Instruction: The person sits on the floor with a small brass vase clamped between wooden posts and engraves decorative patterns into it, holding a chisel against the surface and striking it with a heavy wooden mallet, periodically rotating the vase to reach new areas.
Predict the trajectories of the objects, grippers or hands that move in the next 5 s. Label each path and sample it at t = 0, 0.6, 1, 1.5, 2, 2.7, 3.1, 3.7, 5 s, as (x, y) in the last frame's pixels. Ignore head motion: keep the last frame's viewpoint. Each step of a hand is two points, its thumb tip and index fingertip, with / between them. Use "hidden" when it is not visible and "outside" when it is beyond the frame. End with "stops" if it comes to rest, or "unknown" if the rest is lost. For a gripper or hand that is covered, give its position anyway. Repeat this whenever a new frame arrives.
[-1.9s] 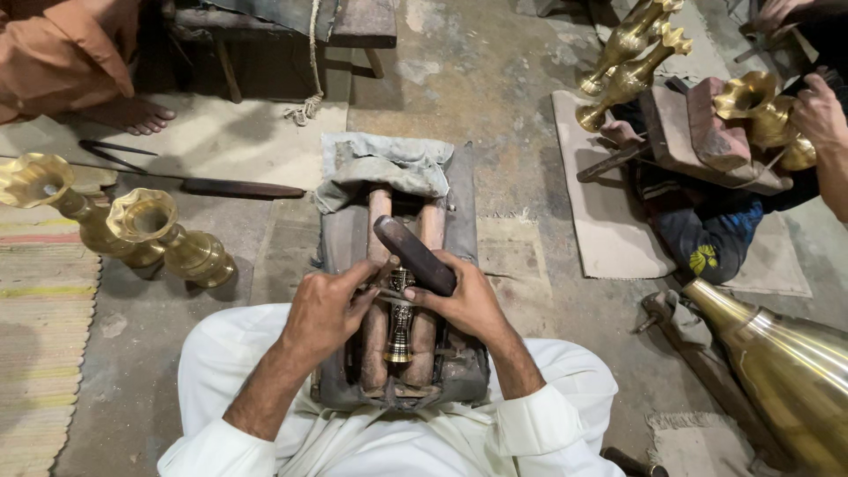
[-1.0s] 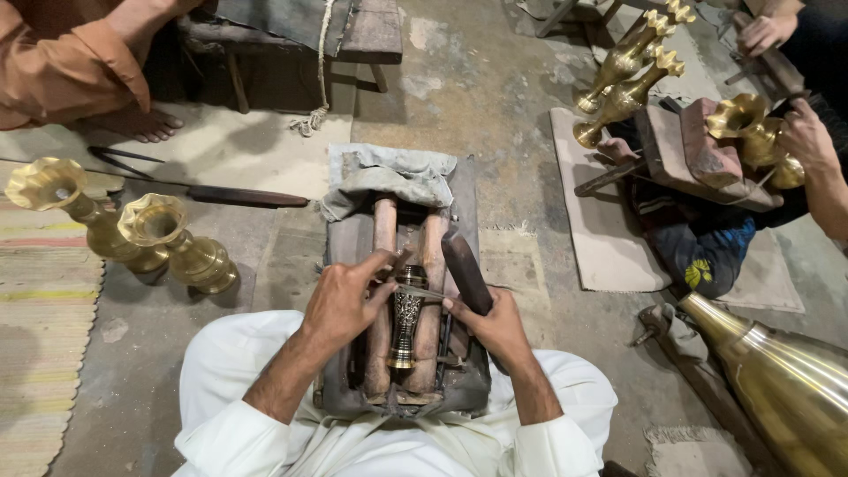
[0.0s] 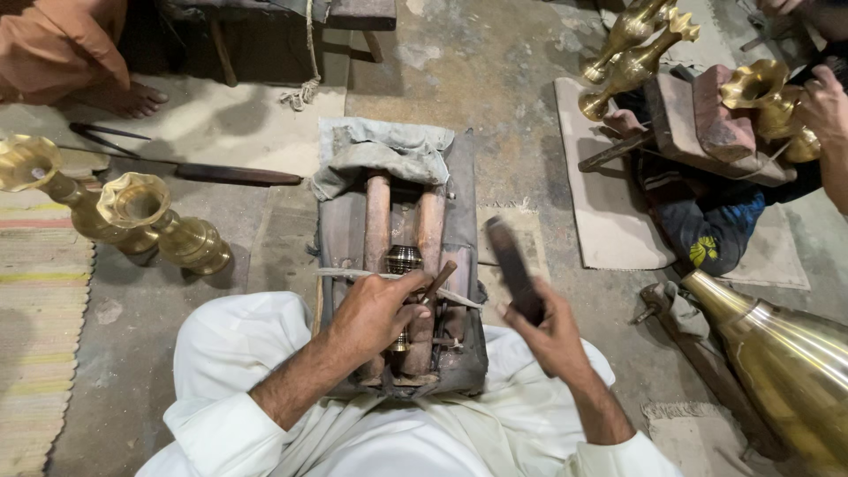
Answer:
dark wooden mallet bar: (519, 281) (526, 274) (529, 280) (528, 270) (527, 252) (509, 234) (512, 244) (540, 274) (541, 265)
small metal chisel: (436, 282) (435, 282) (432, 282) (423, 285) (415, 286) (400, 287) (385, 278) (439, 281) (420, 282)
left hand: (427, 312)/(429, 282) (423, 310)/(424, 283) (424, 315)/(421, 285) (418, 315)/(413, 286) (411, 316)/(409, 284) (400, 314)/(396, 284) (396, 301)/(390, 281) (424, 299)/(429, 280) (410, 304)/(418, 270)
right hand: (498, 314)/(505, 288) (531, 299)/(528, 265) (534, 298)/(530, 266) (533, 284)/(525, 250) (524, 267)/(528, 233) (514, 250)/(498, 215) (514, 259)/(503, 231) (547, 290)/(539, 254) (545, 269)/(536, 243)

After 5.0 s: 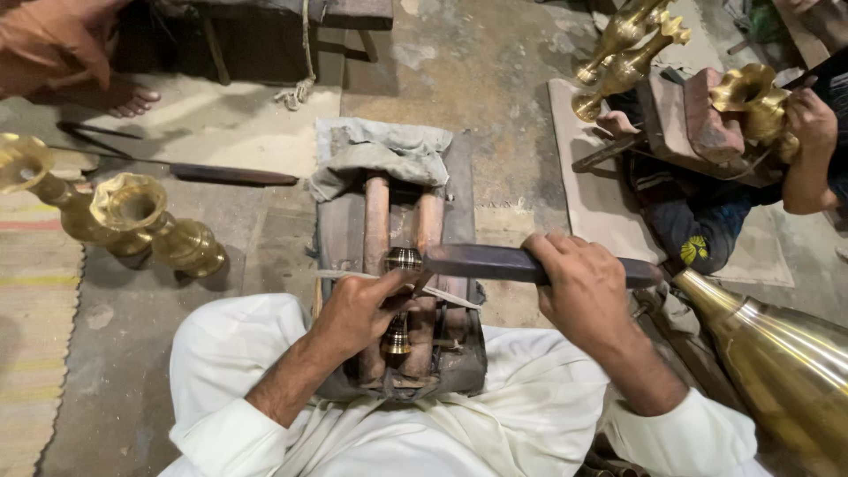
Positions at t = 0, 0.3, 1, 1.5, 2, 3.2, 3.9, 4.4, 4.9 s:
dark wooden mallet bar: (541, 266) (535, 256) (519, 239) (407, 244) (417, 236) (533, 267) (533, 249) (529, 243) (502, 281)
small metal chisel: (420, 284) (414, 281) (403, 281) (327, 278) (364, 276) (429, 278) (417, 280) (408, 281) (417, 279)
left hand: (409, 305)/(418, 271) (410, 304)/(408, 275) (401, 303)/(400, 277) (349, 305)/(340, 280) (377, 305)/(372, 277) (409, 300)/(423, 272) (412, 303)/(415, 270) (406, 303)/(404, 274) (413, 313)/(409, 275)
right hand: (544, 271)/(535, 245) (537, 267)/(523, 237) (528, 250)/(517, 220) (391, 275)/(415, 249) (401, 274)/(408, 254) (541, 287)/(541, 257) (541, 266)/(536, 235) (535, 260)/(523, 230) (496, 305)/(502, 285)

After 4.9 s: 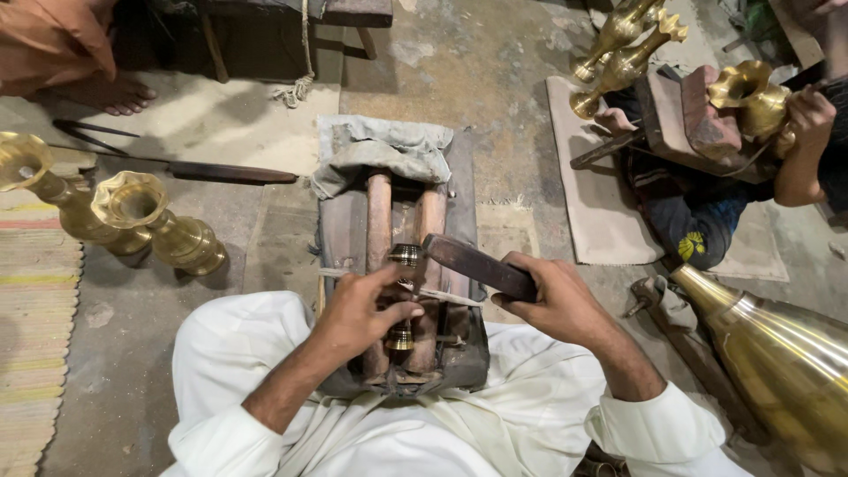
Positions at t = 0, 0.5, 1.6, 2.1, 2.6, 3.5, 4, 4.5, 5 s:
dark wooden mallet bar: (504, 277) (526, 260) (517, 230) (517, 242) (519, 242) (526, 255) (511, 229) (529, 236) (528, 241)
small metal chisel: (419, 276) (426, 281) (412, 283) (405, 280) (395, 279) (399, 281) (403, 285) stops
right hand: (498, 301)/(504, 281) (540, 282)/(535, 252) (531, 253)/(525, 223) (527, 245)/(510, 231) (521, 247)/(506, 231) (523, 265)/(509, 239) (518, 243)/(512, 213) (531, 246)/(516, 226) (524, 248)/(515, 227)

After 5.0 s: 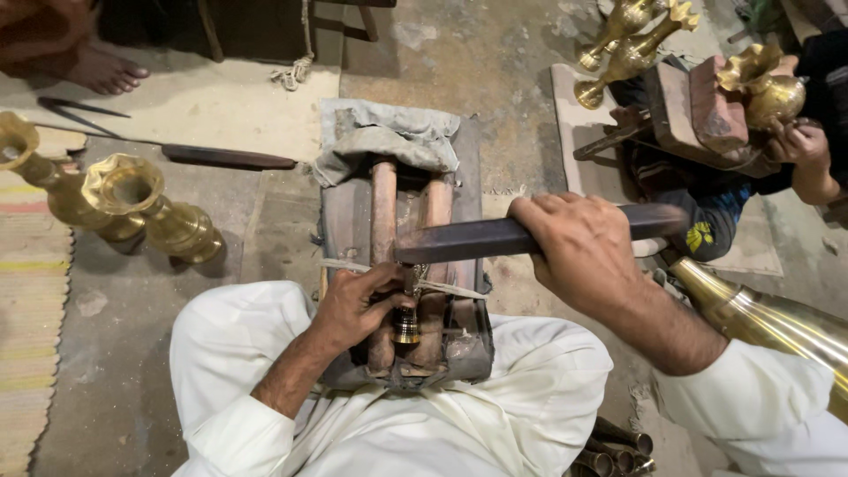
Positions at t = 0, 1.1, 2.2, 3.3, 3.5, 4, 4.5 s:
dark wooden mallet bar: (538, 235) (528, 255) (559, 228) (552, 268) (499, 247) (418, 244) (463, 230)
small metal chisel: (409, 278) (430, 274) (438, 272) (430, 270) (385, 258) (321, 280) (414, 270)
left hand: (405, 298)/(404, 275) (428, 302)/(422, 272) (432, 302)/(429, 271) (429, 293)/(427, 261) (397, 286)/(392, 258) (339, 313)/(332, 282) (417, 299)/(412, 265)
right hand: (533, 241)/(525, 220) (534, 274)/(524, 239) (537, 259)/(545, 237) (555, 278)/(542, 248) (482, 273)/(490, 242) (391, 259)/(420, 240) (452, 275)/(460, 252)

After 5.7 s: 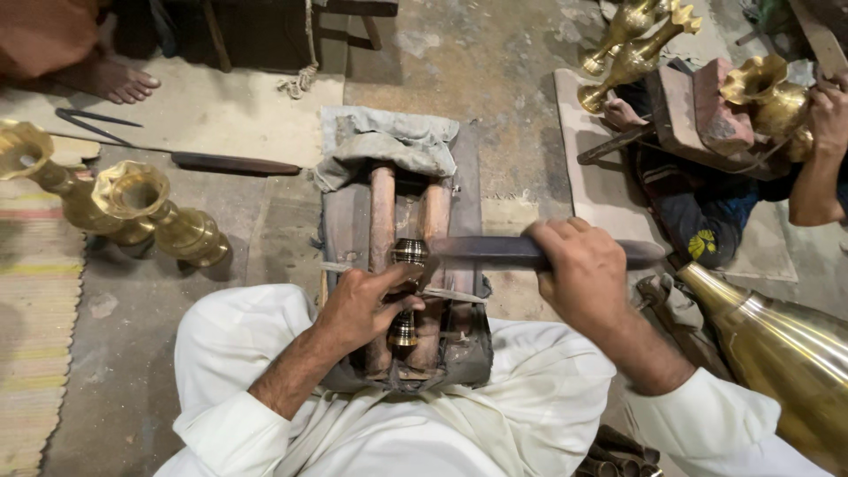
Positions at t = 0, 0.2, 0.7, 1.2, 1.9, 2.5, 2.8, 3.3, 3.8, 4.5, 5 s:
dark wooden mallet bar: (543, 252) (548, 251) (545, 255) (525, 263) (534, 263) (541, 269) (539, 262) (555, 245) (409, 234) (501, 265) (540, 278)
small metal chisel: (424, 277) (424, 279) (424, 274) (440, 275) (440, 274) (443, 274) (441, 274) (410, 270) (338, 299) (413, 277) (444, 273)
left hand: (419, 305)/(418, 270) (419, 306)/(419, 271) (421, 304)/(419, 270) (432, 305)/(428, 277) (434, 303)/(429, 277) (434, 304)/(433, 276) (433, 302)/(433, 273) (416, 288)/(413, 258) (352, 326)/(346, 298) (422, 300)/(420, 262) (432, 297)/(433, 272)
right hand: (541, 262)/(535, 233) (548, 262)/(539, 234) (546, 258)/(544, 236) (532, 282)/(531, 255) (536, 274)/(540, 255) (538, 272)/(540, 254) (544, 270)/(548, 253) (519, 263)/(527, 247) (397, 262)/(421, 240) (481, 279)/(473, 253) (545, 295)/(541, 257)

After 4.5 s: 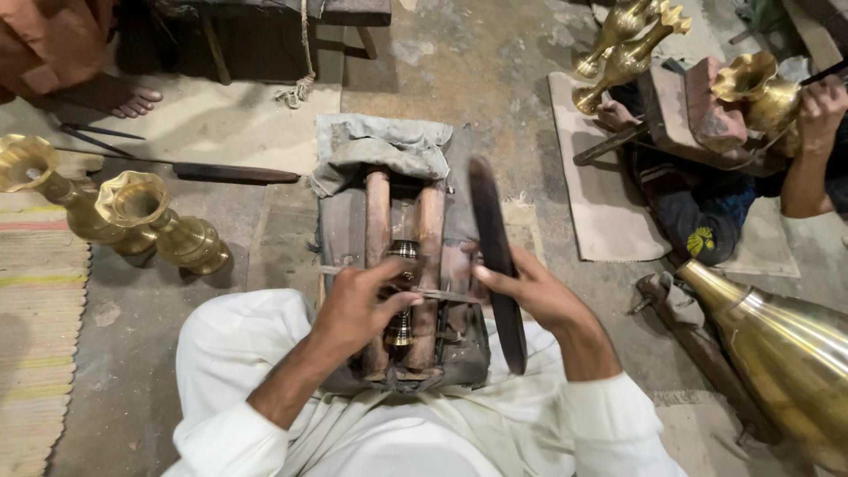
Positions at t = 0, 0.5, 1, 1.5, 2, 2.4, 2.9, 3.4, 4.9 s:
dark wooden mallet bar: (497, 265) (535, 277) (540, 268) (541, 260) (549, 261) (551, 256) (519, 269) (525, 263) (533, 268)
small metal chisel: (409, 278) (440, 274) (438, 274) (432, 275) (423, 277) (418, 277) (400, 264) (438, 277) (431, 279)
left hand: (419, 301)/(416, 263) (429, 297)/(429, 273) (424, 298)/(428, 274) (421, 297)/(423, 273) (411, 297)/(420, 265) (414, 299)/(416, 266) (411, 290)/(407, 264) (433, 304)/(428, 280) (426, 309)/(421, 285)
right hand: (476, 278)/(469, 254) (541, 293)/(535, 256) (547, 285)/(541, 248) (546, 275)/(543, 242) (552, 274)/(539, 240) (552, 270)/(537, 234) (527, 293)/(523, 265) (526, 294)/(528, 259) (538, 280)/(534, 249)

